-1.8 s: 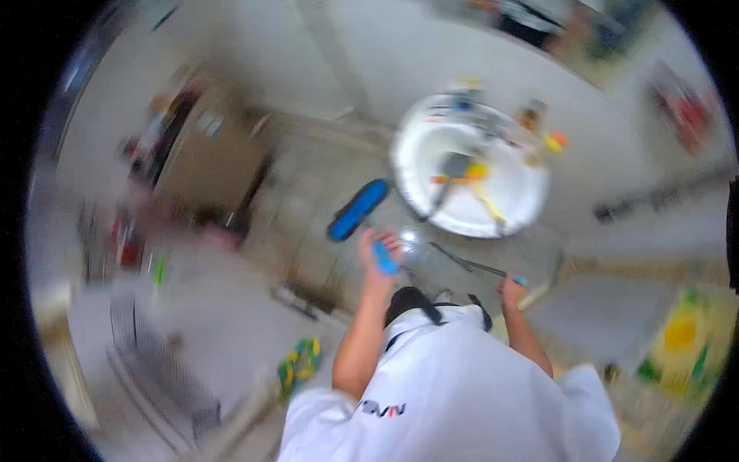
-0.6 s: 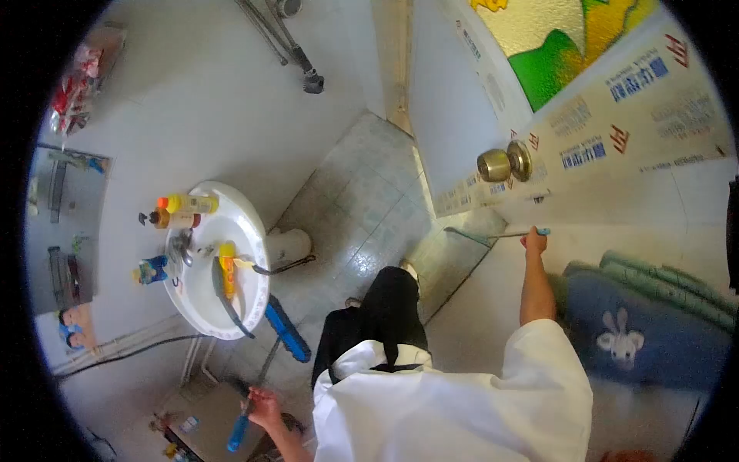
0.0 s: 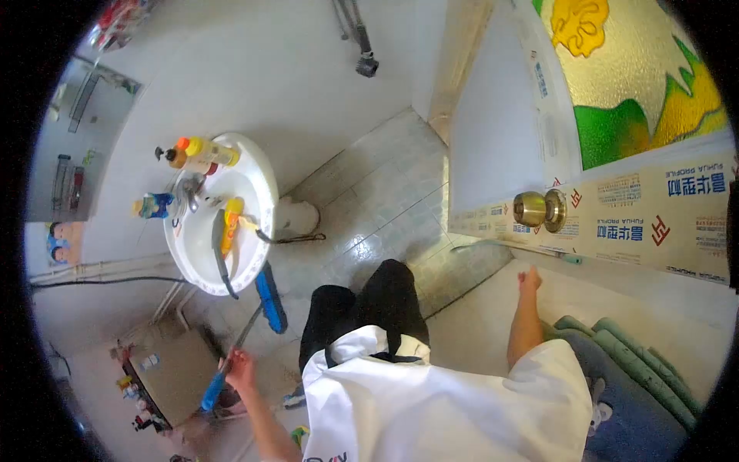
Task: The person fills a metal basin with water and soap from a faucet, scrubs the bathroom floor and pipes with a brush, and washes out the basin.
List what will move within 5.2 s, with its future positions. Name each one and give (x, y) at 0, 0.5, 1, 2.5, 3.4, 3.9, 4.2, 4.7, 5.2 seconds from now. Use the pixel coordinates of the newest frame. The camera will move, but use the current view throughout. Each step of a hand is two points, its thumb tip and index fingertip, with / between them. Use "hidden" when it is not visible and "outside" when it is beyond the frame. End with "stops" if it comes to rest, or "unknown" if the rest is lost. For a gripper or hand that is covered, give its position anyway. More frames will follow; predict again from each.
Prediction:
blue flat mop: (246, 330) (278, 333) (301, 306) (224, 267) (234, 255) stops
left hand: (220, 358)/(228, 354) (233, 373)/(243, 367) (250, 355)/(259, 355) (191, 319)/(200, 314) (237, 381)/(241, 377) (248, 397)/(251, 391) (259, 401)/(259, 397) (231, 424)/(231, 419) (232, 424)/(231, 418)
right hand: (533, 263)/(530, 268) (480, 292)/(476, 292) (311, 352)/(299, 334) (135, 313)/(140, 311) (160, 281)/(164, 268) (162, 291)/(167, 273) (173, 294)/(179, 281) (186, 308)/(191, 303) (200, 328)/(206, 325)

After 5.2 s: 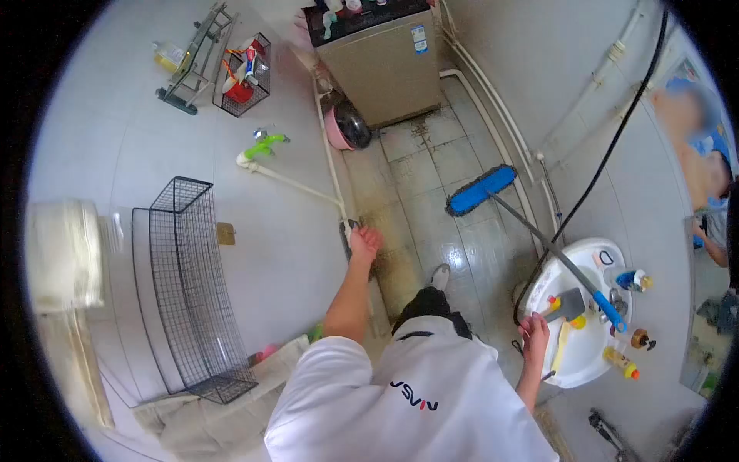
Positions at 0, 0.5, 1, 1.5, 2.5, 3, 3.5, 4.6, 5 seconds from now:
yellow scrub brush with black cord: (560, 346) (560, 346) (572, 344) (565, 366) (445, 252) (439, 242) (449, 216) (461, 159) (471, 167)
left hand: (354, 225)/(366, 228) (338, 268)/(358, 251) (413, 282)/(438, 282) (350, 257)/(360, 257) (277, 112)/(270, 118) (278, 111)/(273, 118) (272, 120)/(269, 122) (350, 139)/(347, 146) (352, 133)/(349, 134)
right hand: (537, 316)/(534, 314) (536, 342)/(532, 338) (563, 352)/(571, 347) (564, 367)/(555, 360) (446, 261)/(440, 267) (442, 251)/(437, 256) (451, 226)/(445, 232) (462, 163)/(460, 168) (473, 174)/(471, 178)

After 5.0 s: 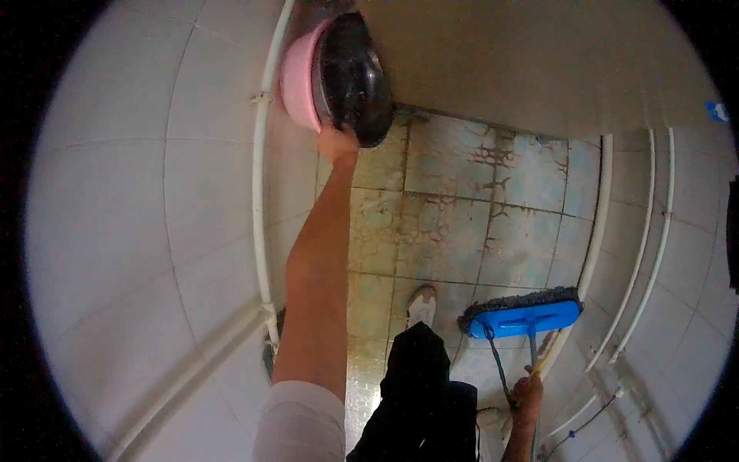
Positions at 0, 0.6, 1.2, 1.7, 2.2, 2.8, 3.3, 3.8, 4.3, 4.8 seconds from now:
yellow scrub brush with black cord: (543, 355) (545, 427) outside hidden hidden hidden outside outside outside outside
metal basin: (352, 81) (312, 183) outside hidden hidden hidden hidden hidden hidden hidden
left hand: (342, 123)/(332, 121) (312, 244)/(294, 233) outside unknown
right hand: (535, 375)/(527, 370) (529, 445)/(520, 435) outside unknown

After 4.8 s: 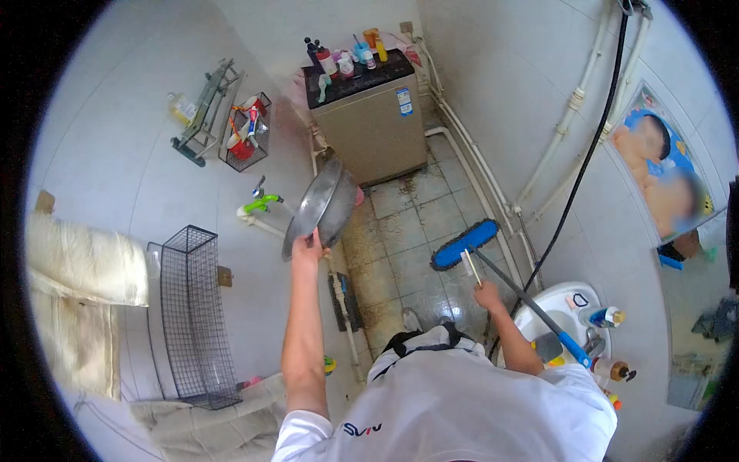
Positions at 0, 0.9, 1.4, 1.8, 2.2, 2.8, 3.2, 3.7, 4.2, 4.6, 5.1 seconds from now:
yellow scrub brush with black cord: (472, 268) (474, 268) (477, 267) (476, 268) (474, 267) (467, 261) (467, 262) (458, 254) (364, 206) (365, 211) (362, 212)
left hand: (312, 229)/(316, 234) (307, 237)/(314, 237) (312, 239)/(315, 238) (310, 236)/(314, 235) (311, 241)/(314, 238) (311, 250)/(309, 250) (310, 249)/(310, 250) (310, 255)/(307, 255) (314, 253)/(311, 252) (308, 253)/(308, 254) (316, 258)/(317, 258)
right hand: (476, 285)/(479, 284) (478, 285)/(480, 286) (481, 285)/(482, 286) (480, 285)/(482, 284) (479, 284)/(481, 283) (475, 279)/(478, 278) (475, 280)/(477, 279) (457, 278)/(461, 282) (343, 218)/(348, 223) (345, 225)/(347, 221) (359, 224)/(365, 228)

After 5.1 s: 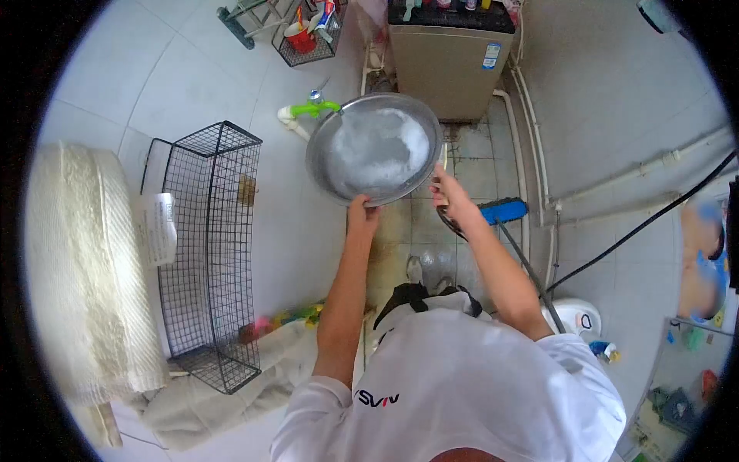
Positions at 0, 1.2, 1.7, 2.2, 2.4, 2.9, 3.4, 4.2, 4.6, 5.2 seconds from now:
yellow scrub brush with black cord: (443, 162) (544, 319) (522, 379) (534, 369) (534, 369) hidden hidden hidden hidden hidden
metal basin: (374, 149) (369, 149) (377, 150) (378, 158) (371, 160) (357, 155) (407, 201) (392, 269) (397, 299) (407, 309)
green faucet with chrome lever: (315, 105) (315, 105) (315, 105) (315, 105) (315, 105) (295, 110) (288, 131) (275, 177) stops
left hand: (367, 194)/(367, 194) (353, 186)/(353, 180) (355, 184)/(360, 182) (359, 205)/(356, 203) (356, 202)/(355, 204) (352, 200)/(354, 200) (379, 234)/(383, 227) (382, 388)/(386, 382) outside outside
right hand: (432, 172)/(434, 178) (536, 342)/(539, 334) (517, 375)/(516, 372) (519, 342)/(523, 338) (496, 271)/(498, 265) (302, 102)/(297, 92) (314, 132)/(315, 113) (454, 262)/(463, 259) (455, 295)/(460, 294) (457, 313)/(456, 312)

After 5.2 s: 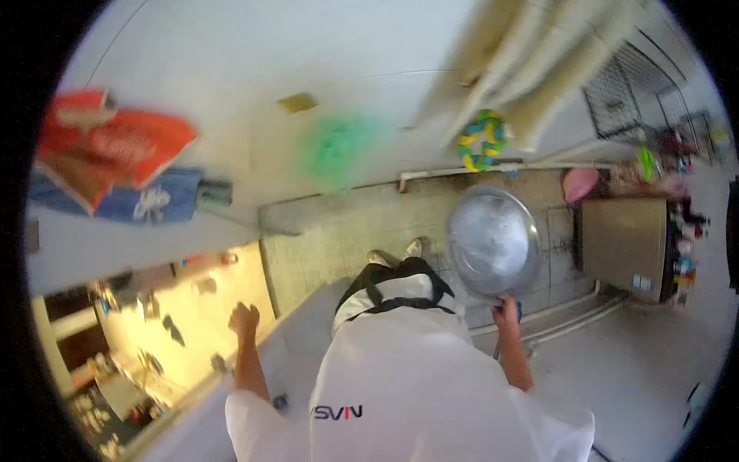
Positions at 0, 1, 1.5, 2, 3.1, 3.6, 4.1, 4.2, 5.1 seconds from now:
long-handled teal floor brush: (245, 224) (245, 224) (245, 224) (245, 224) (255, 214) (370, 254) (405, 273) (402, 253) (420, 226)
metal basin: (494, 245) (511, 241) (427, 234) (301, 255) (257, 299) (248, 286) (256, 276) (267, 275) (300, 244)
left hand: (251, 307)/(242, 308) (284, 285)/(281, 282) (350, 258)/(349, 251) (285, 301)/(287, 295) (252, 338)/(255, 335) (231, 322)/(231, 313) (217, 321)/(218, 302) (228, 317)/(230, 297) (248, 257)/(247, 241)
right hand: (501, 294)/(499, 292) (512, 269)/(507, 266) (427, 285)/(426, 279) (339, 273)/(347, 271) (251, 205)/(252, 203) (369, 300)/(374, 302) (375, 306)/(385, 301) (373, 290)/(386, 284) (388, 261)/(405, 253)

